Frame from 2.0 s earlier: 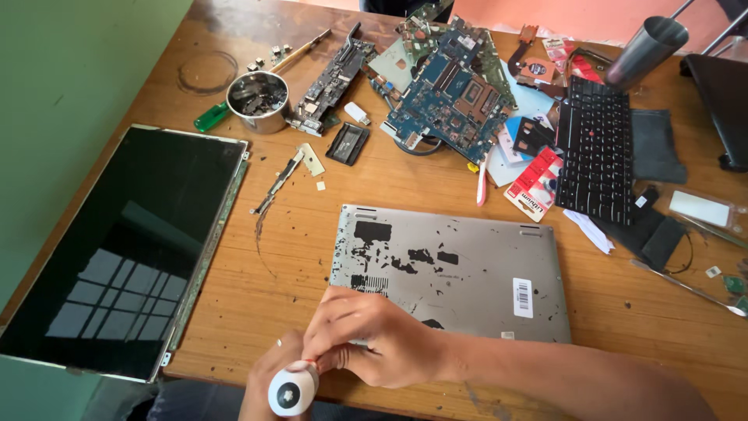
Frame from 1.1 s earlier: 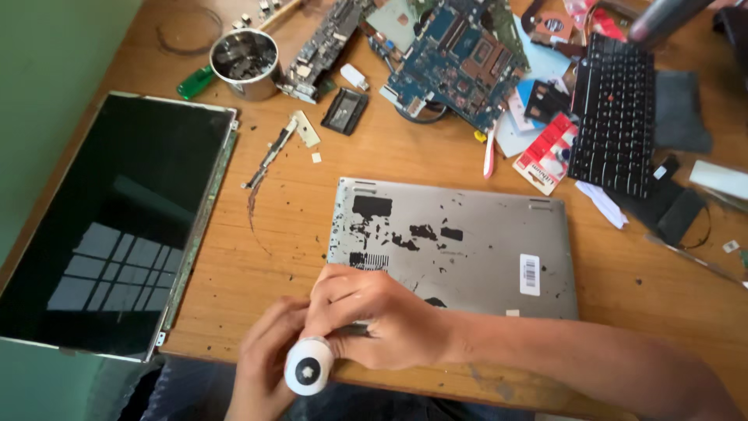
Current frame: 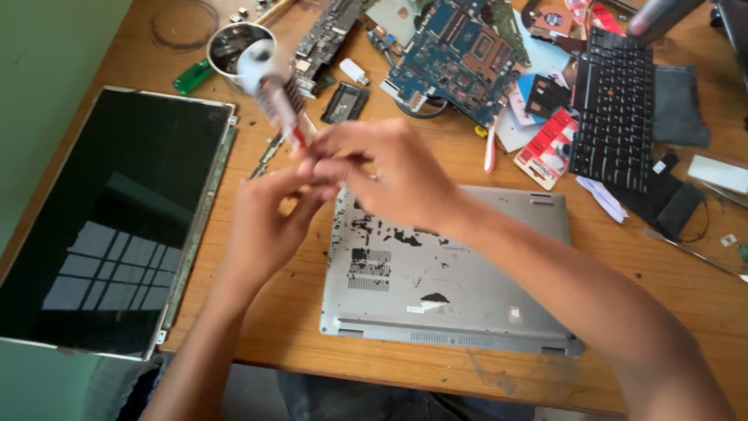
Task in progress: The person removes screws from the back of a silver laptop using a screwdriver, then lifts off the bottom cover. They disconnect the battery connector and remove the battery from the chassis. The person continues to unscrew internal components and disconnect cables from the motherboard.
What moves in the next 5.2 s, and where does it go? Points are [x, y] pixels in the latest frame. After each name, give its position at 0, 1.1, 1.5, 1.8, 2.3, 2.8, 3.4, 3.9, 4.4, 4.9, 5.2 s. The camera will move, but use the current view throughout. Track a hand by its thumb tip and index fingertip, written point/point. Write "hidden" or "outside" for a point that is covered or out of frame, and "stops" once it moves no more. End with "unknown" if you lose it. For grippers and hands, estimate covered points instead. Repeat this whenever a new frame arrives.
stars-and-stripes screwdriver: [284, 111] [321, 127] [348, 127] [324, 133] [303, 182] [304, 161] [299, 144] [344, 64] [346, 66] [340, 74] [340, 80]
left hand: [329, 192]/[331, 176] [338, 208]/[330, 196] [349, 213]/[334, 202] [337, 214]/[338, 202] [342, 215]/[334, 207] [334, 217]/[333, 203] [332, 215]/[336, 196] [337, 155]/[337, 144] [346, 149]/[340, 141] [347, 154]/[337, 145] [338, 147]/[345, 142]
right hand: [318, 164]/[305, 158] [327, 184]/[313, 162] [309, 157]/[323, 126] [292, 172]/[276, 91] [324, 193]/[309, 180] [320, 195]/[317, 191] [323, 189]/[309, 180] [338, 112]/[330, 105] [343, 115]/[334, 102] [333, 117]/[339, 108] [334, 121]/[342, 112]

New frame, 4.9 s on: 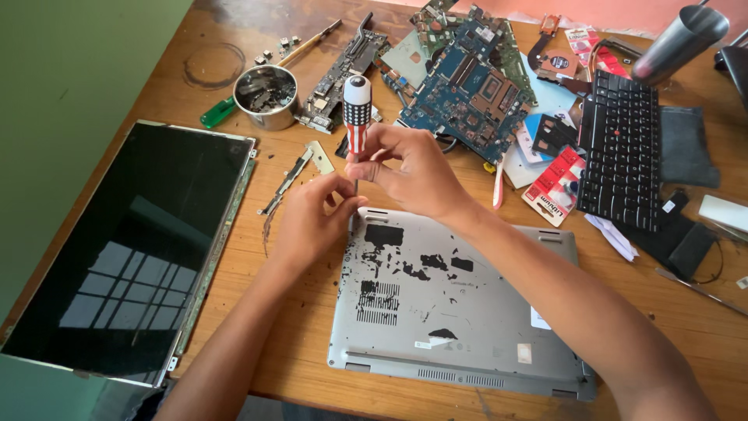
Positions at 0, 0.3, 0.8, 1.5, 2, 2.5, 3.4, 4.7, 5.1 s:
stars-and-stripes screwdriver: [356, 131] [357, 136] [344, 132] [338, 133] [351, 128] [380, 125] [598, 103] [621, 273] [621, 273]
left hand: [361, 201]/[352, 193] [352, 195]/[359, 190] [371, 196]/[356, 185] [366, 199]/[364, 173] [367, 198]/[367, 180] [372, 200]/[371, 187] [456, 236]/[458, 225] [362, 330]/[355, 281] [393, 388]/[375, 355]
right hand: [349, 171]/[355, 161] [349, 173]/[358, 165] [349, 188]/[348, 168] [348, 176]/[339, 162] [358, 174]/[345, 155] [373, 172]/[360, 162] [543, 137]/[535, 140] [615, 349]/[615, 340] [553, 400]/[543, 373]

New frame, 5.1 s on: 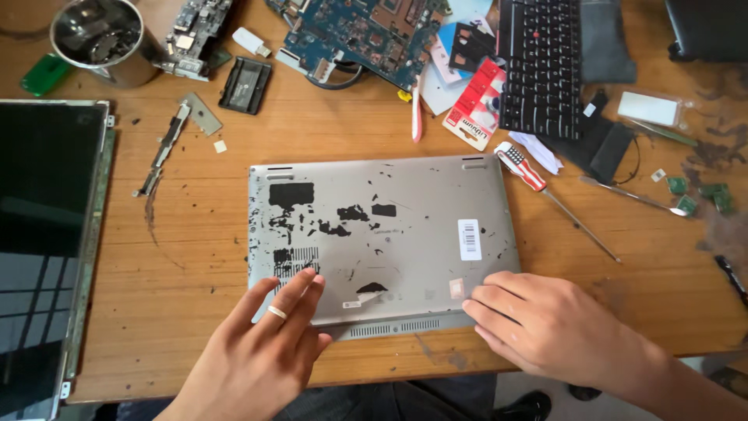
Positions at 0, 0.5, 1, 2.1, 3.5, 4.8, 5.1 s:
silver laptop bottom cover: [383, 246] [383, 246] [383, 246] [383, 246] [387, 255] [367, 249] [369, 243]
left hand: [326, 351]/[305, 322] [320, 359]/[303, 349] [346, 366]/[348, 316] [395, 360]/[400, 316] [401, 351]/[410, 302] [375, 362]/[386, 316] [386, 360]/[386, 314]
right hand: [482, 329]/[472, 306] [477, 339]/[471, 318] [462, 350]/[447, 304] [465, 347]/[449, 315] [390, 205]/[403, 168] [277, 344]/[222, 324] [255, 346]/[223, 323]

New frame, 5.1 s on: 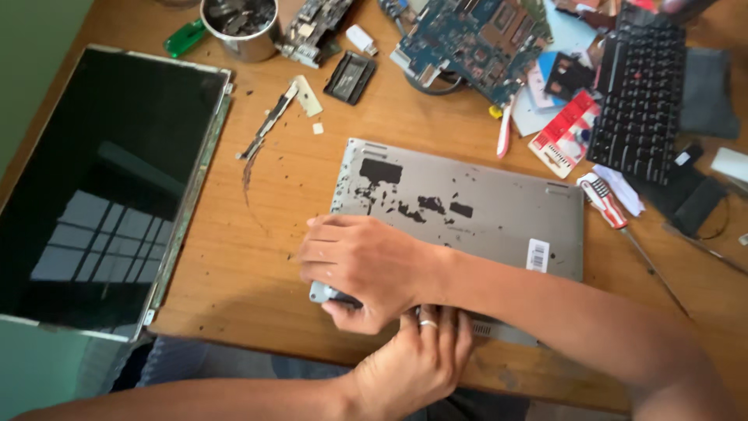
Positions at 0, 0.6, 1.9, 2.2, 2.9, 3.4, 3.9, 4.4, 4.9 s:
silver laptop bottom cover: [456, 236] [454, 241] [456, 243] [455, 243] [454, 244] [456, 246] [453, 245] [454, 258] [455, 256]
left hand: [445, 352]/[453, 309] [432, 365]/[446, 317] [325, 316]/[305, 292] [325, 320]/[305, 292] [335, 331]/[301, 293] [315, 320]/[305, 297] [306, 317]/[307, 306] [329, 314]/[308, 304] [327, 310]/[309, 305]
right hand: [337, 308]/[315, 281] [338, 301]/[342, 289] [342, 293]/[318, 283] [336, 294]/[320, 286] [322, 315]/[314, 283] [307, 335]/[318, 287] [305, 339]/[317, 286] [336, 284]/[333, 233] [347, 239]/[340, 214]

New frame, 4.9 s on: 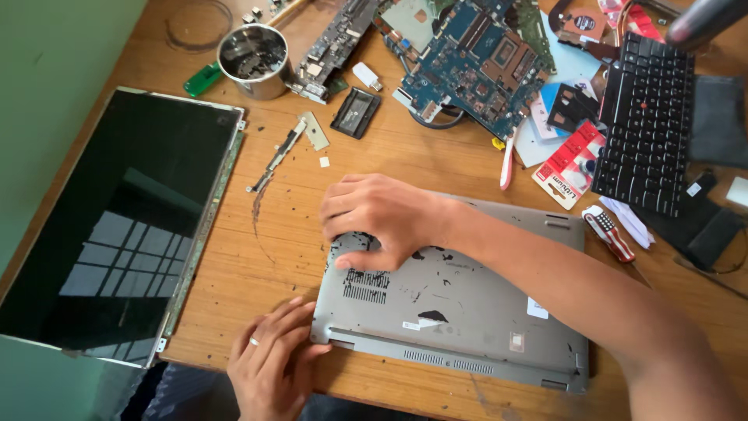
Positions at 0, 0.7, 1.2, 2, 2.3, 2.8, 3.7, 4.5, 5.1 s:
silver laptop bottom cover: [453, 284] [455, 282] [456, 282] [449, 282] [450, 282] [452, 277] [479, 109] [457, 116] [457, 116]
left hand: [326, 337]/[308, 332] [322, 344]/[305, 342] [324, 341]/[305, 341] [309, 336]/[308, 316] [304, 320]/[299, 329] [316, 337]/[327, 312] [347, 44]/[352, 58] [380, 143]/[367, 111] [418, 272]/[434, 265]
right hand: [344, 267]/[337, 242] [332, 286]/[342, 249] [326, 290]/[331, 248] [324, 291]/[337, 243] [319, 294]/[328, 246] [461, 198]/[455, 141] [593, 169]/[584, 159] [580, 168]/[601, 168] [529, 268]/[540, 262]

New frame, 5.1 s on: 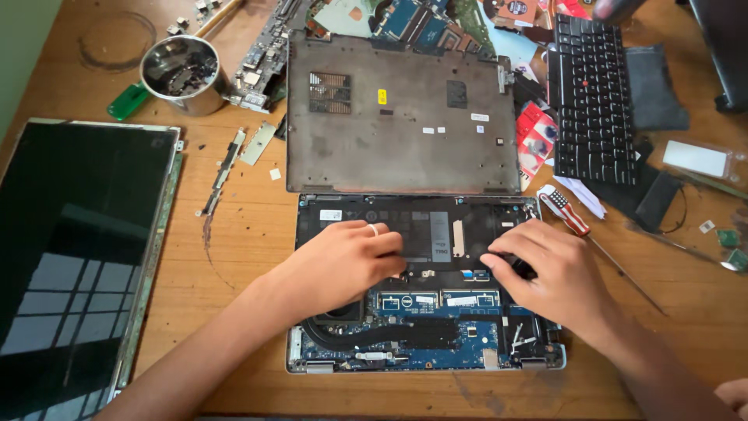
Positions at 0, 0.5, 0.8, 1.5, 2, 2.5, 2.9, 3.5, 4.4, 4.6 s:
stars-and-stripes screwdriver: [577, 225] [577, 225] [577, 225] [577, 225] [577, 225] [577, 225] [577, 225] [577, 225] [572, 206] [572, 205]
silver laptop bottom cover: [401, 117] [401, 117] [401, 117] [401, 117] [401, 117] [401, 117] [398, 105] [384, 90] [396, 88] [396, 88]
left hand: [378, 278]/[394, 269] [375, 291]/[391, 275] [382, 274]/[385, 264] [294, 245]/[288, 236] [294, 247]/[287, 240] [290, 212]/[281, 197] [294, 147]/[295, 142] [278, 132]/[279, 124] [400, 269]/[395, 262] [403, 269]/[395, 263]
right hand: [485, 258]/[494, 250] [408, 283]/[412, 272] [398, 277]/[403, 267] [401, 269]/[384, 249] [398, 272]/[390, 258] [468, 218]/[468, 210] [584, 236]/[588, 229] [560, 218]/[576, 190] [555, 212]/[573, 187] [562, 209]/[573, 182]

